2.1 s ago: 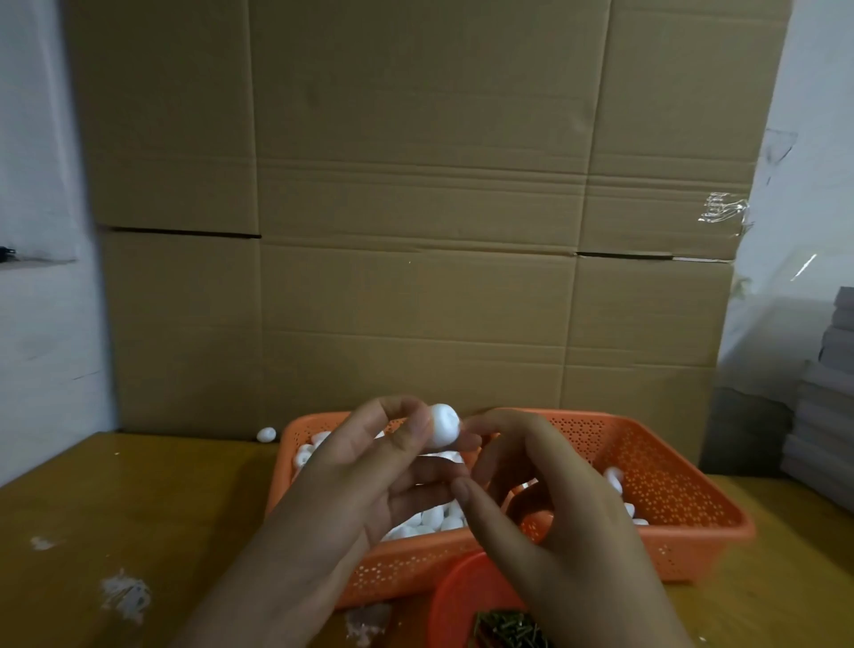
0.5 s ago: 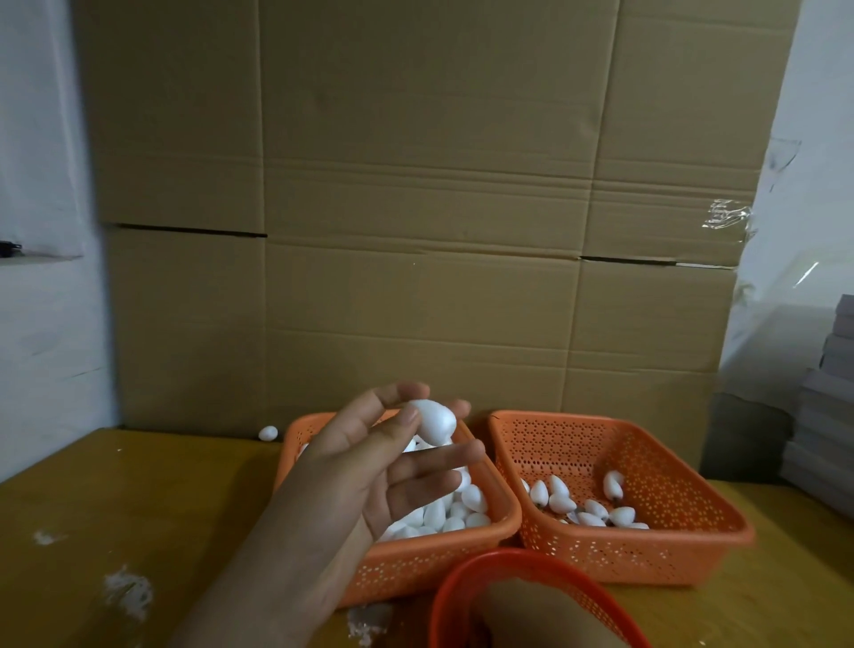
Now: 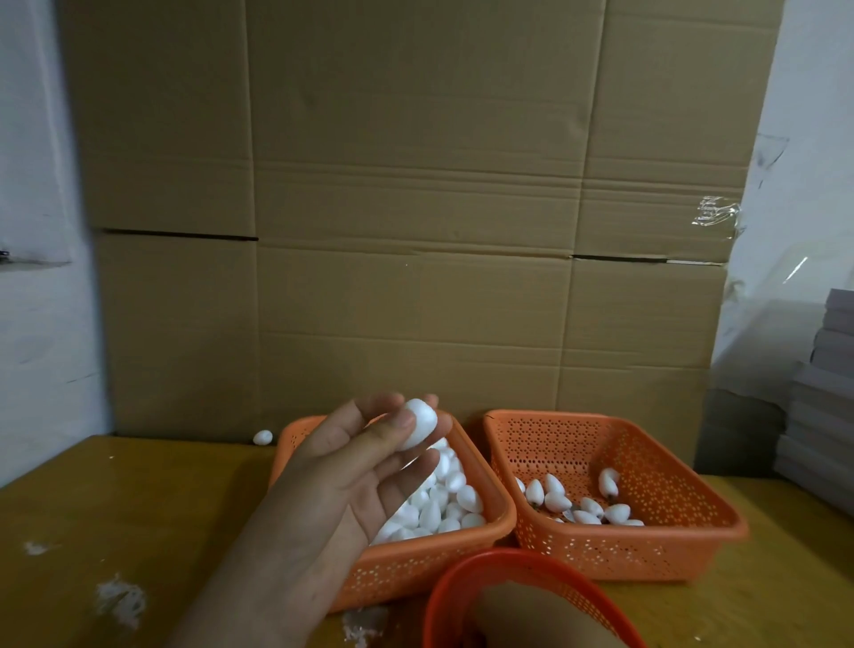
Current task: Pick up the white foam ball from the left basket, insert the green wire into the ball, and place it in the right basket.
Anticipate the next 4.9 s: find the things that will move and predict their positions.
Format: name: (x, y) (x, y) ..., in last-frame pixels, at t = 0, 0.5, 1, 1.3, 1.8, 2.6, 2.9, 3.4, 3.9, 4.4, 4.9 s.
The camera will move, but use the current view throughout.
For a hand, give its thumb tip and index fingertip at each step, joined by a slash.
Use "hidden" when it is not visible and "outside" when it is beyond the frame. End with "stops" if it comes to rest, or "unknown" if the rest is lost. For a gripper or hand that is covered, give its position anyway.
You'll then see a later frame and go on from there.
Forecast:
white foam ball: hidden hidden hidden hidden hidden (411, 436) (419, 431) (440, 436) (447, 443) (456, 446) (449, 441)
green wire: hidden hidden hidden hidden hidden (488, 539) (503, 450) (483, 447) stops

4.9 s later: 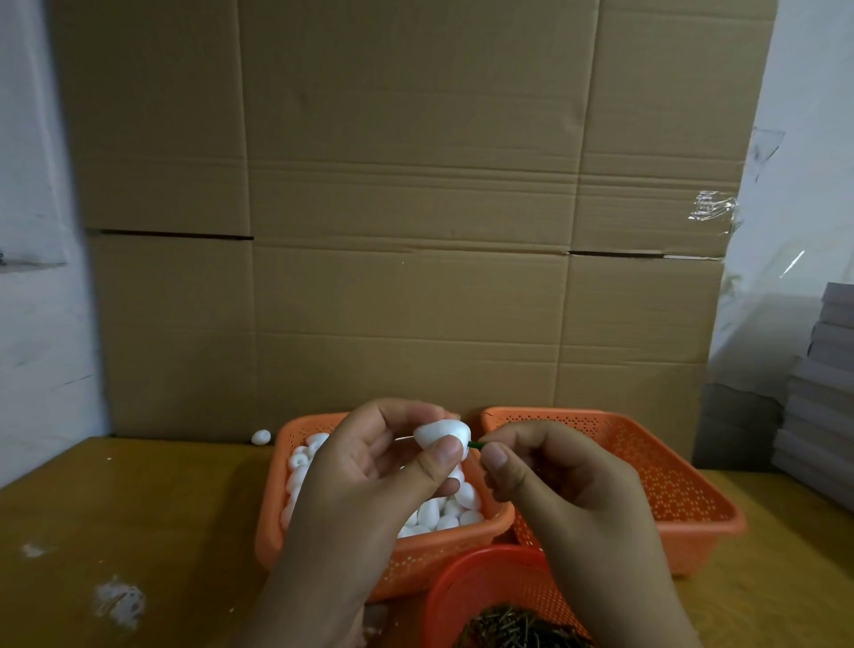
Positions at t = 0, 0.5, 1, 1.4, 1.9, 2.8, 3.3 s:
white foam ball: (443, 438) (447, 443) (445, 443) (472, 418) (460, 417) (489, 436) (486, 440)
green wire: (476, 445) (476, 451) (474, 451) (493, 446) (471, 450) (473, 462) hidden
left hand: (462, 451)/(453, 420) (464, 457)/(456, 422) (455, 454)/(452, 426) (478, 455)/(478, 406) (488, 467)/(492, 455) (484, 466)/(493, 475) (484, 466)/(487, 471)
right hand: (476, 458)/(475, 458) (473, 462)/(470, 474) (471, 460)/(468, 468) (503, 449)/(469, 444) (477, 462)/(437, 456) (506, 440)/(482, 420) (500, 450)/(481, 426)

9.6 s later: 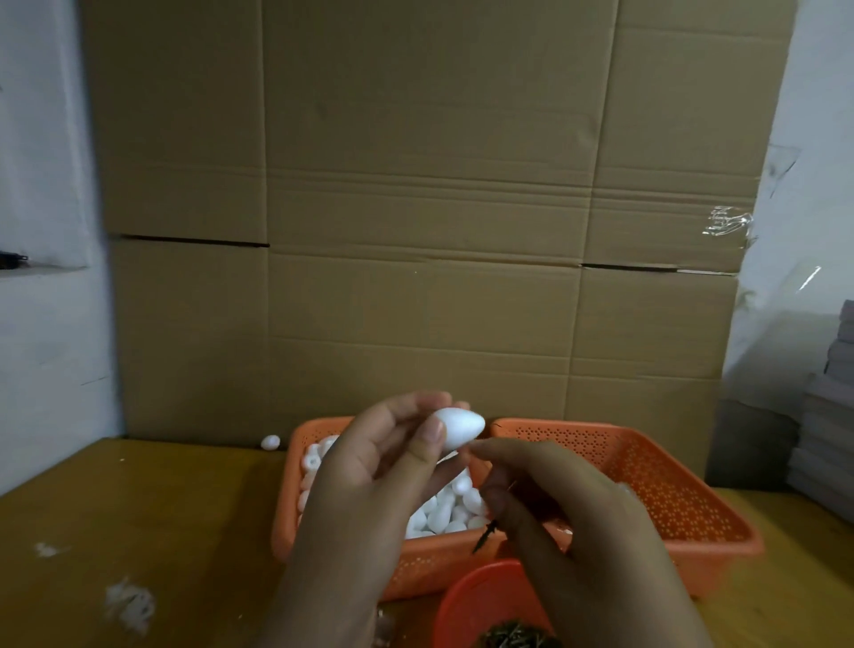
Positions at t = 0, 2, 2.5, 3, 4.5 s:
white foam ball: (456, 428) (410, 433) hidden hidden (408, 436)
left hand: (437, 426)/(455, 398) (454, 447)/(451, 415) unknown
right hand: (493, 505)/(460, 461) (485, 574)/(455, 547) unknown

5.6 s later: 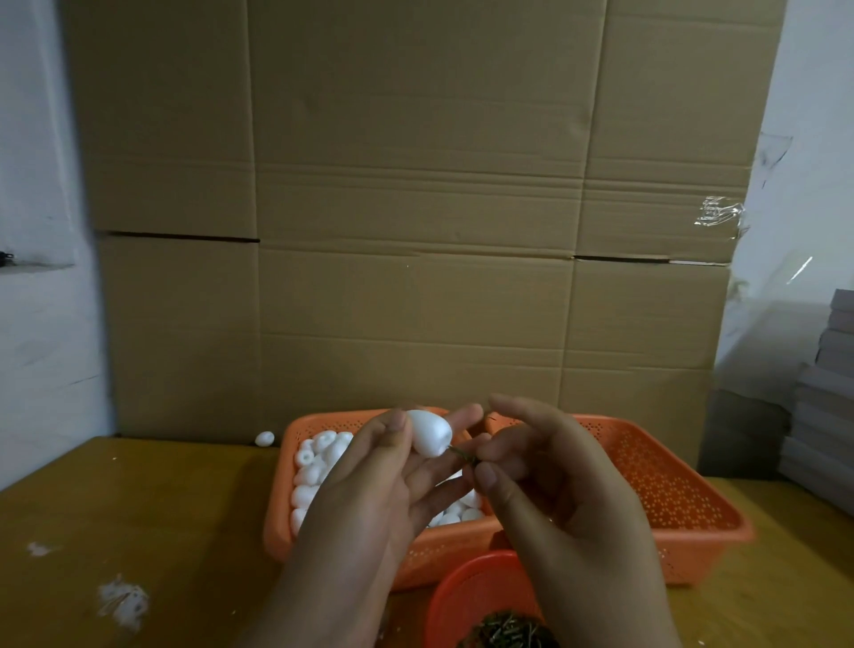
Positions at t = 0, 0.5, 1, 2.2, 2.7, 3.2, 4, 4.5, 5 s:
white foam ball: (427, 433) (429, 431) (431, 428) (459, 442) (450, 425) (483, 457) (504, 443) (505, 451) (498, 455)
green wire: (464, 454) (477, 457) (455, 453) (481, 468) hidden hidden hidden hidden (482, 480)
right hand: (475, 476)/(477, 418) (466, 490)/(502, 392) (451, 485)/(460, 482) (482, 480)/(467, 514) (517, 427)/(506, 468) (474, 497)/(462, 452) (516, 469)/(494, 418) (497, 466)/(490, 453) (493, 472)/(482, 452)

